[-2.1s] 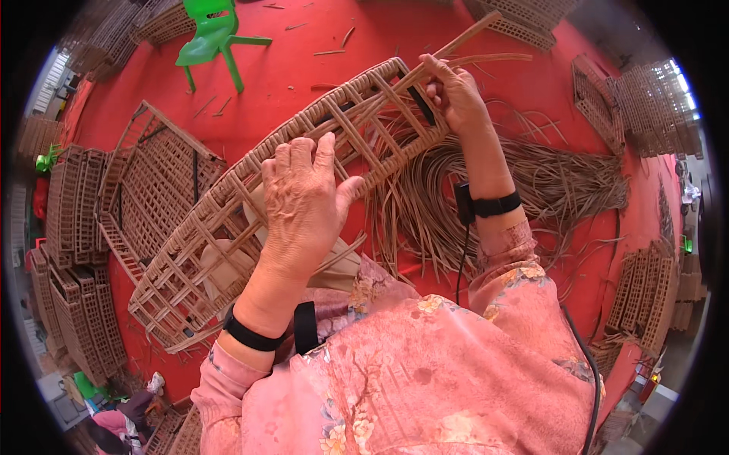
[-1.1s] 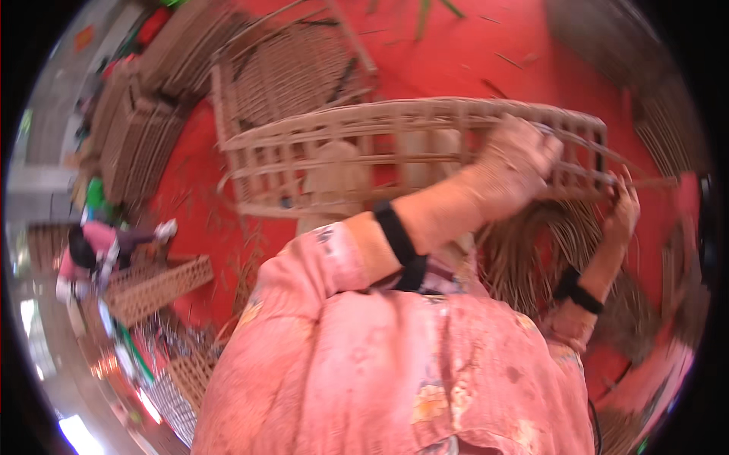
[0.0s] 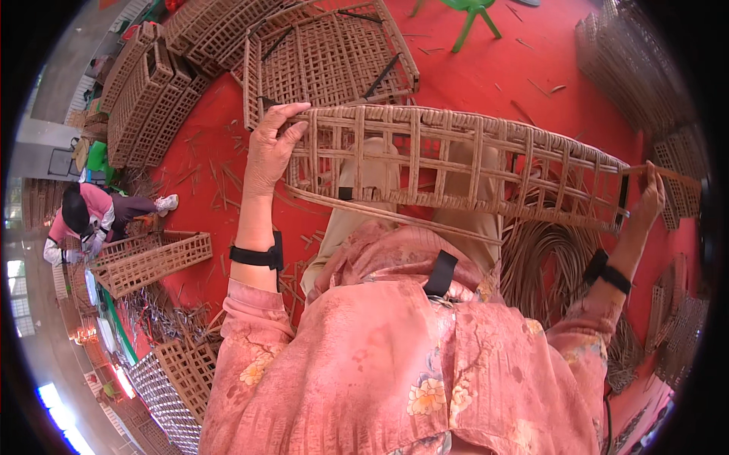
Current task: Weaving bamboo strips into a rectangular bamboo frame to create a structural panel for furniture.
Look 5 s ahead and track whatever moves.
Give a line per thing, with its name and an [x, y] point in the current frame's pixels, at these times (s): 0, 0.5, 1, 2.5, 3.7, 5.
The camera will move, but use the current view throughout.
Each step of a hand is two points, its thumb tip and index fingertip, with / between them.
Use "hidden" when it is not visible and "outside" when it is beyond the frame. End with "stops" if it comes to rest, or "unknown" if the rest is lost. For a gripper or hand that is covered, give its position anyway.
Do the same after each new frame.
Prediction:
woven bamboo lattice frame: [450, 165] [454, 166] [453, 170] [452, 167] [463, 171] [482, 170]
thin brown bamboo strip pair: [592, 166] [591, 167] [591, 174] [577, 165] [596, 172] [605, 171]
left hand: [308, 123]/[307, 106] [320, 120]/[320, 102] [325, 129]/[335, 107] [380, 134]/[389, 104] [450, 134]/[460, 110] [504, 138]/[513, 120]
right hand: [651, 166]/[649, 162] [639, 189]/[629, 185] [638, 189]/[629, 187] [444, 140]/[446, 102] [479, 146]/[482, 115] [540, 152]/[536, 132]

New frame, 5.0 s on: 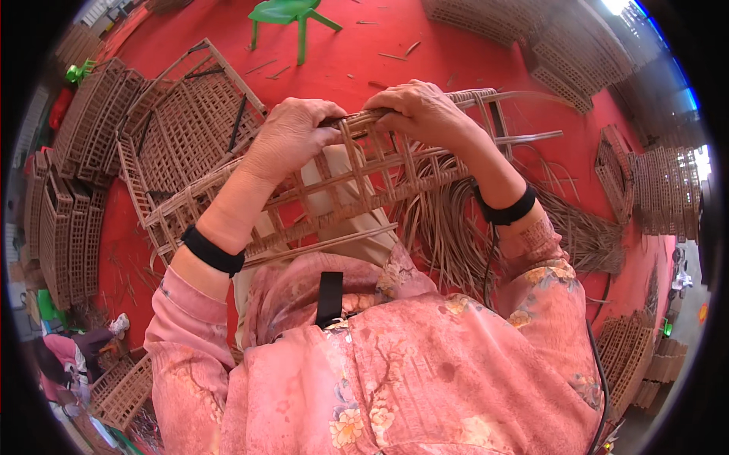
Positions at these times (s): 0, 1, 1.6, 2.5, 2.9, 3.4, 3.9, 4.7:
woven bamboo lattice frame: [330, 176] [334, 170] [339, 171] [343, 179] [327, 177] [340, 175] [323, 166] [258, 188]
thin brown bamboo strip pair: [461, 105] [471, 104] [469, 109] [482, 95] [480, 98] hidden hidden hidden
thin brown bamboo strip pair: hidden hidden hidden hidden [160, 274] [178, 268] [125, 274] [181, 206]
left hand: [334, 136]/[339, 112] [399, 123]/[396, 105] [436, 118]/[425, 102] [428, 121]/[441, 97] [447, 119]/[445, 106] [151, 261]/[160, 259] [72, 317]/[68, 303] [151, 245]/[131, 218]
right hand: [381, 127]/[371, 109] [424, 113]/[418, 98] [487, 110]/[489, 119] [509, 72]/[503, 69] [511, 86]/[500, 79] [524, 118]/[524, 113] [499, 80]/[503, 64] [263, 111]/[230, 131]

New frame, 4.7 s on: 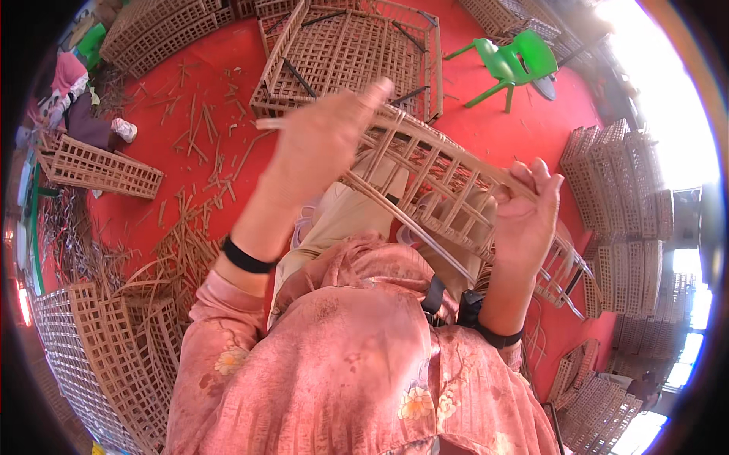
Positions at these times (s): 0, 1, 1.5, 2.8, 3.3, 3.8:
thin brown bamboo strip pair: [427, 134] [356, 178] [281, 173] [356, 132] [364, 133] [373, 134]
left hand: [357, 116]/[387, 82] [320, 156]/[323, 157] [360, 169]/[357, 166] [337, 123]/[328, 131] [352, 128]/[344, 135] [364, 127]/[349, 133]
right hand: [560, 185]/[535, 165] [397, 181]/[383, 173] [386, 170]/[375, 159] [380, 178]/[385, 149] [377, 181]/[386, 151] [378, 171]/[390, 147]

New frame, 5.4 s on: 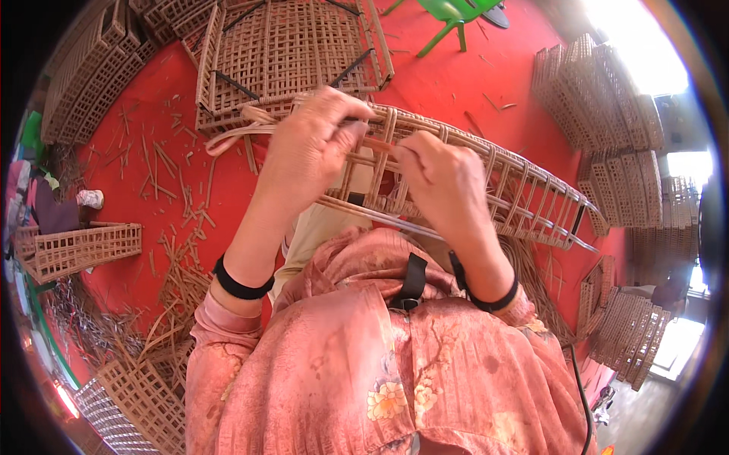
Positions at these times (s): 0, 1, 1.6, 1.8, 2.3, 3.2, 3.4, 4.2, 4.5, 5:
woven bamboo lattice frame: [427, 171] [457, 181] [470, 187] [475, 188] [473, 189] [490, 194] [504, 196] [505, 195] [525, 200] [512, 193]
thin brown bamboo strip pair: [376, 144] [442, 163] [458, 173] [486, 185] [475, 179] [485, 181] [494, 184] [502, 190] [530, 202] [527, 199]
left hand: [362, 130]/[363, 117] [426, 164]/[428, 149] [450, 167]/[454, 152] [475, 179]/[478, 165] [469, 179]/[468, 170] [480, 174]/[485, 170] [494, 171]/[497, 164] [499, 188]/[500, 178] [524, 190]/[527, 180] [527, 199]/[526, 190]
right hand: [402, 149]/[411, 159] [469, 174]/[465, 176] [472, 183]/[476, 191] [500, 194]/[501, 200] [498, 186]/[488, 180] [496, 189]/[497, 192] [503, 192]/[508, 199] [508, 197]/[511, 202] [546, 209]/[546, 217] [538, 203]/[531, 204]

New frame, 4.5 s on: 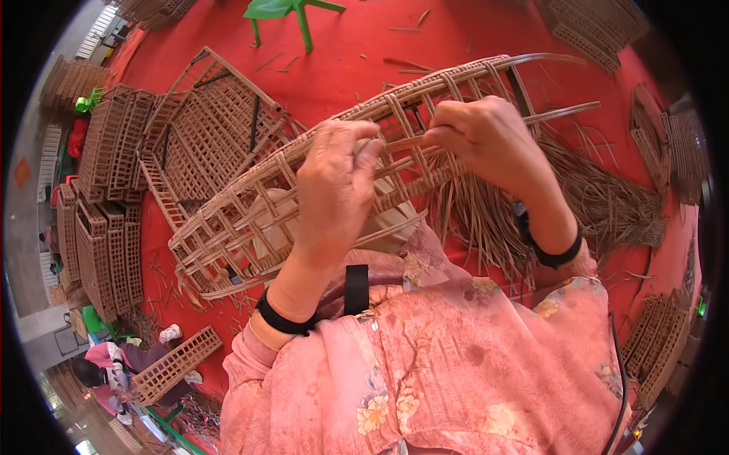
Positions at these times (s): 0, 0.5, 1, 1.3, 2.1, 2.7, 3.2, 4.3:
woven bamboo lattice frame: [351, 171] [355, 163] [362, 158] [362, 155] [379, 151] [375, 153] [378, 153] [364, 159]
thin brown bamboo strip pair: [399, 144] [415, 133] [464, 118] [461, 109] [503, 94] [500, 80] [497, 85] [358, 145]
left hand: [373, 143]/[369, 129] [403, 139]/[395, 129] [447, 117]/[446, 104] [457, 116]/[452, 105] [474, 94]/[472, 85] [496, 81]/[488, 89] [489, 88]/[483, 91] [209, 223]/[194, 213]
right hand: [429, 132]/[449, 136] [437, 122]/[441, 125] [488, 110]/[498, 114] [489, 92]/[491, 101] [533, 82]/[536, 88] [507, 92]/[514, 66] [511, 91]/[512, 70] [576, 72]/[577, 64]

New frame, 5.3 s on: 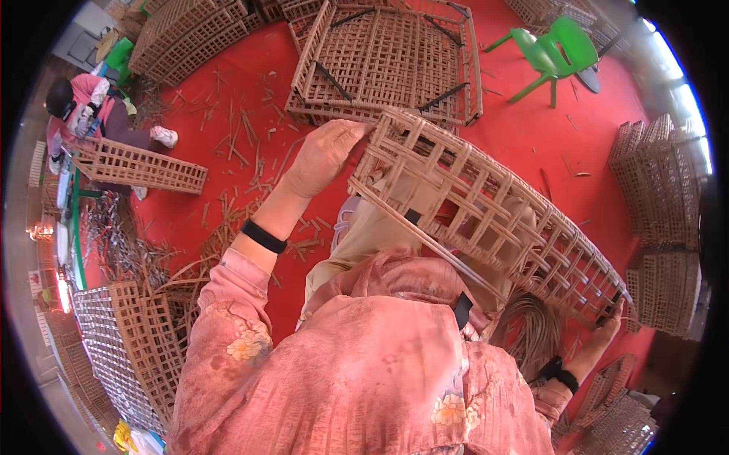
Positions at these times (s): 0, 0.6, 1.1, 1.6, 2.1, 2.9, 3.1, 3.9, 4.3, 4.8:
woven bamboo lattice frame: [492, 210] [496, 209] [489, 222] [500, 229] [507, 236] [529, 237] [525, 234] [493, 221] [486, 213] [501, 207]
thin brown bamboo strip pair: [501, 199] [504, 201] [503, 219] [502, 227] [518, 233] [554, 247] [555, 241] hidden hidden hidden
left hand: [354, 137]/[368, 124] [376, 133]/[389, 117] [402, 157]/[417, 120] [405, 150]/[426, 119] [452, 174]/[495, 154] [536, 234]/[571, 218] [541, 232]/[572, 215] [538, 241]/[576, 223] [533, 252]/[555, 224] [416, 241]/[413, 222]
right hand: [622, 304]/[616, 298] [625, 304]/[620, 302] [622, 312]/[622, 306] [621, 310]/[621, 308] [621, 306]/[621, 303] [623, 294]/[621, 292] [626, 281]/[624, 278] [616, 287]/[621, 277] [617, 304]/[621, 294] [616, 312]/[614, 306]

